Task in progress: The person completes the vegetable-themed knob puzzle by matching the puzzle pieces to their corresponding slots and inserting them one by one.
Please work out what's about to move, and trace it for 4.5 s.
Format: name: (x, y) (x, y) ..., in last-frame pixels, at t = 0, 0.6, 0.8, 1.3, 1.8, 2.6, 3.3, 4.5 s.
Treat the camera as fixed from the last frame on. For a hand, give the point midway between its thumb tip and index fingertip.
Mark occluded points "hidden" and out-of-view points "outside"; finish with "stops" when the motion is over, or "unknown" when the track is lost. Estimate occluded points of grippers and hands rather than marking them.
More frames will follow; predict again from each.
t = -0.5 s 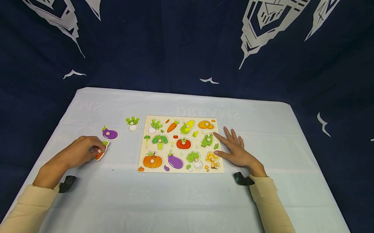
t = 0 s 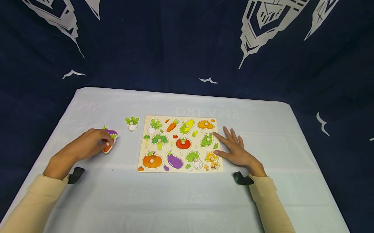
orange carrot puzzle piece: (109, 145) (132, 140) (143, 136) (158, 131) (167, 129) (172, 126) stops
left hand: (115, 147) (136, 142) (147, 139) (163, 133) (171, 129) (177, 127) (178, 127) (148, 121)

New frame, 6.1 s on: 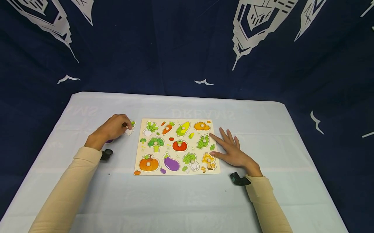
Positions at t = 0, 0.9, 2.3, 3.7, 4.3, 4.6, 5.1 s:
white radish puzzle piece: (129, 127) (136, 127) (150, 129) stops
left hand: (132, 129) (139, 127) (153, 130) (153, 131) (151, 127) (142, 127) (128, 133)

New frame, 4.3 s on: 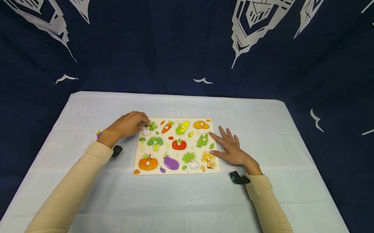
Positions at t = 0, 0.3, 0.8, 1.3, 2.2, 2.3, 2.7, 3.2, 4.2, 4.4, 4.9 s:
purple eggplant puzzle piece: (103, 137) (103, 137) (103, 137) (103, 137) (105, 138) (105, 137) (106, 138) (111, 139) (140, 144) (149, 149) (161, 155)
left hand: (150, 126) (141, 126) (127, 132) (111, 137) (108, 139) (108, 138) (108, 140) (113, 141) (143, 145) (153, 149) (165, 156)

